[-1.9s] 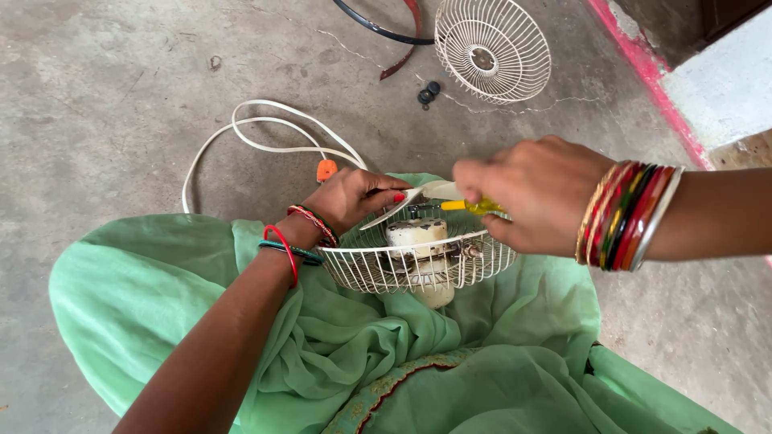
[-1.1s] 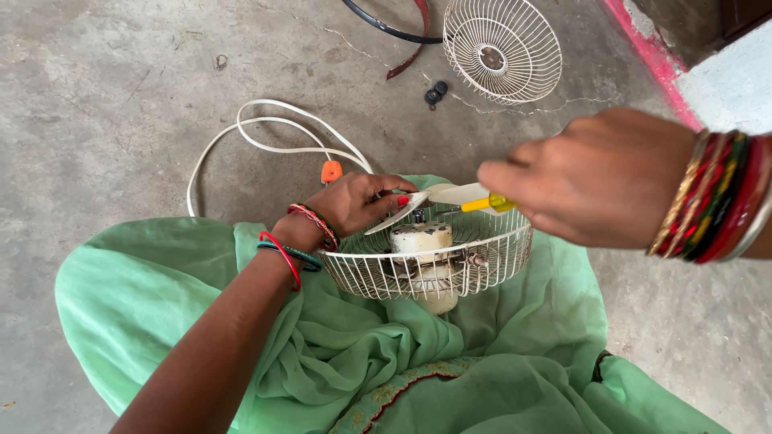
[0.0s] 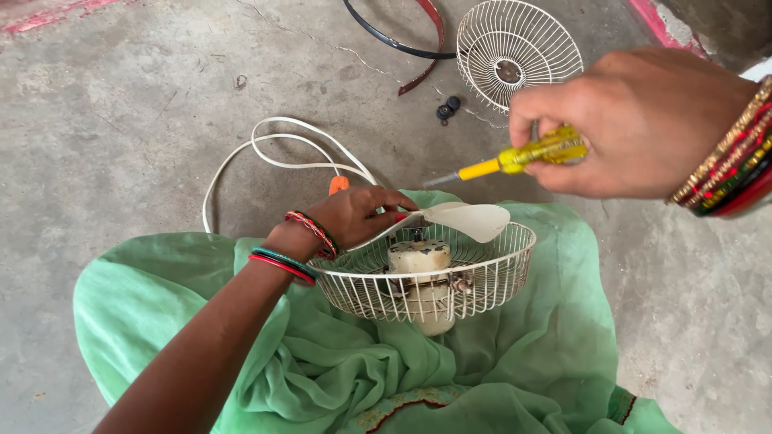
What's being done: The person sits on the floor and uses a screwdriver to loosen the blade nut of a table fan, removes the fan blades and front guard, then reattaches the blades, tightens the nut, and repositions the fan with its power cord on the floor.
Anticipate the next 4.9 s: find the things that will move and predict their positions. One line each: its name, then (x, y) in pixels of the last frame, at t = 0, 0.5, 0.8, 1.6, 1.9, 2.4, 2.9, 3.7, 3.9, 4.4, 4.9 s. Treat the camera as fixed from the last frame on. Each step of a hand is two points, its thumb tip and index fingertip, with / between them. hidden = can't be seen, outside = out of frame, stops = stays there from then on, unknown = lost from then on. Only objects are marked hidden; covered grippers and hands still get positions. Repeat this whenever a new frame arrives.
yellow screwdriver: (509, 162) (500, 126) (488, 142) (525, 162) (464, 208) (455, 207) (449, 214) (451, 209) (437, 215) (427, 212) (437, 217)
white table fan with blades and rear guard: (420, 262) (424, 255) (419, 252) (414, 252) (409, 248) stops
left hand: (398, 217)/(413, 207) (403, 211)/(416, 204) (403, 206)/(416, 197) (402, 208)/(416, 196) (398, 207)/(413, 198) (398, 207)/(413, 197) (403, 206)/(417, 195) stops
right hand: (539, 179)/(533, 143) (517, 138)/(517, 117) (504, 153)/(504, 138) (543, 180)/(532, 150) (521, 216)/(491, 199) (499, 221)/(464, 217) (493, 223)/(464, 219) (471, 230)/(452, 213) (465, 222)/(446, 197) (473, 218)/(460, 201) (475, 224)/(484, 208)

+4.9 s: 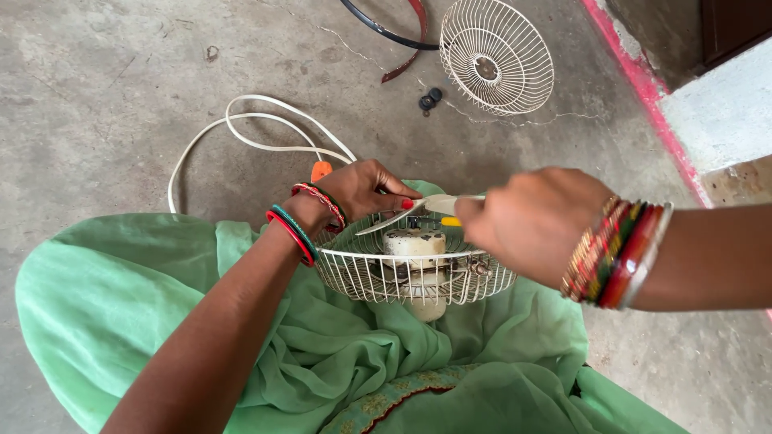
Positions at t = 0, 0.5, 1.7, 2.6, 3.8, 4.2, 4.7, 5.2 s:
yellow screwdriver: (454, 222) (450, 217) (456, 218) (454, 214) (440, 214) (438, 213) (454, 212) (446, 214)
right hand: (493, 230)/(502, 213) (513, 207)/(491, 195) (491, 217)/(477, 193) (487, 219)/(464, 200) (498, 214)/(476, 204) (517, 199)/(473, 181) (495, 208)/(492, 190) (505, 211)/(498, 206)

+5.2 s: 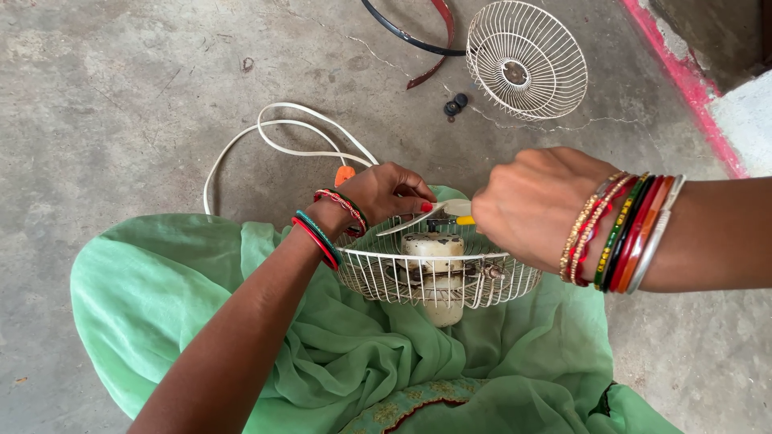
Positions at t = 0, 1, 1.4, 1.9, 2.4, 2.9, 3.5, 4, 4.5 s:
yellow screwdriver: (467, 221) (467, 220) (468, 220) (465, 222) (466, 223) (450, 224) (456, 225) (461, 225) (462, 226)
right hand: (527, 218)/(519, 213) (498, 230)/(486, 222) (517, 221)/(525, 219) (509, 221)/(512, 215) (512, 225)/(513, 228) (517, 217)/(483, 202) (514, 222)/(476, 201) (533, 206)/(499, 193) (511, 220)/(490, 192)

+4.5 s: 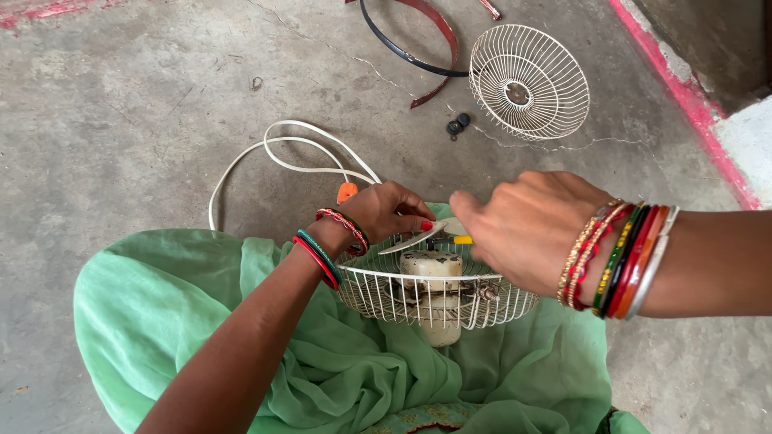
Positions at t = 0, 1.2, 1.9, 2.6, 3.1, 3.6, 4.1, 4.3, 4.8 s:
yellow screwdriver: (464, 240) (456, 239) (454, 247) (465, 248) (500, 279) (489, 257) (485, 269) (480, 265) (477, 264)
white table fan with blades and rear guard: (432, 272) (430, 271) (462, 303) stops
left hand: (423, 225)/(430, 219) (418, 226)/(431, 217) (436, 198)/(468, 161) (489, 270)/(484, 222) (471, 284)/(502, 259) (484, 285)/(498, 242) (479, 295)/(510, 253) (480, 297)/(496, 245) (478, 291)/(504, 249)
right hand: (512, 235)/(493, 207) (509, 246)/(495, 225) (484, 248)/(475, 222) (468, 203)/(483, 142) (530, 318)/(476, 273) (495, 300)/(499, 244) (522, 315)/(497, 282) (501, 309)/(494, 256) (518, 321)/(497, 288)

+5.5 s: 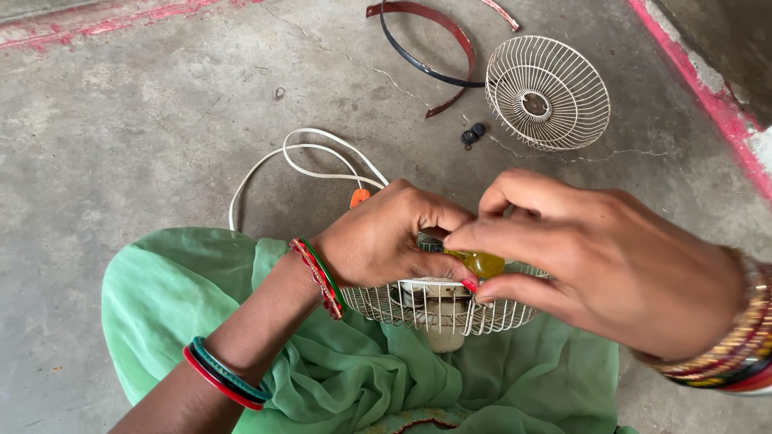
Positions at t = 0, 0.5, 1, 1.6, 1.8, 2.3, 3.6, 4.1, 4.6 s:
yellow screwdriver: (478, 262) (474, 264) (469, 251) (462, 252) (457, 251) (463, 249) (474, 231) (490, 211) (507, 192)
left hand: (469, 287)/(478, 253) (465, 295)/(490, 250) (457, 272)/(489, 240) (447, 271)/(478, 235) (444, 277)/(471, 236) (442, 266)/(469, 234) (434, 264)/(456, 200) (419, 261)/(427, 243) (423, 273)/(426, 247)
right hand: (486, 300)/(464, 252) (494, 311)/(488, 258) (466, 286)/(493, 235) (483, 293)/(473, 240) (454, 287)/(470, 228) (463, 290)/(480, 229) (489, 253)/(484, 215) (514, 207)/(519, 169) (554, 172)/(555, 139)

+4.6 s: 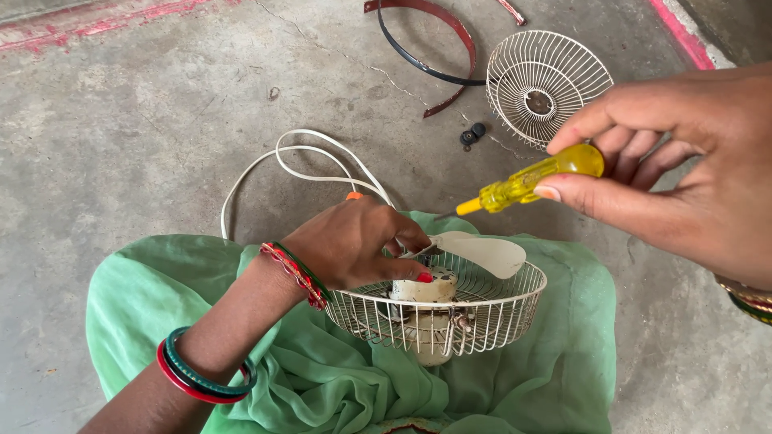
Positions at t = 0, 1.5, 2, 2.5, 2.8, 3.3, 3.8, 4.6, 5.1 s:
yellow screwdriver: (507, 193) (493, 235) (494, 233) (481, 241) (484, 245) (485, 257) (494, 256) (483, 253) (489, 238)
left hand: (423, 275)/(427, 248) (480, 252)/(503, 216) (478, 250)/(502, 217) (477, 266)/(503, 223) (468, 270)/(492, 240) (468, 281)/(501, 249) (468, 272)/(506, 252) (469, 281)/(488, 251) (464, 258)/(504, 228)
right hand: (555, 173)/(556, 138) (518, 261)/(497, 217) (513, 261)/(500, 212) (489, 266)/(522, 229) (475, 268)/(529, 242) (519, 289)/(503, 238) (510, 290)/(547, 248) (482, 280)/(529, 244) (484, 265)/(520, 221)

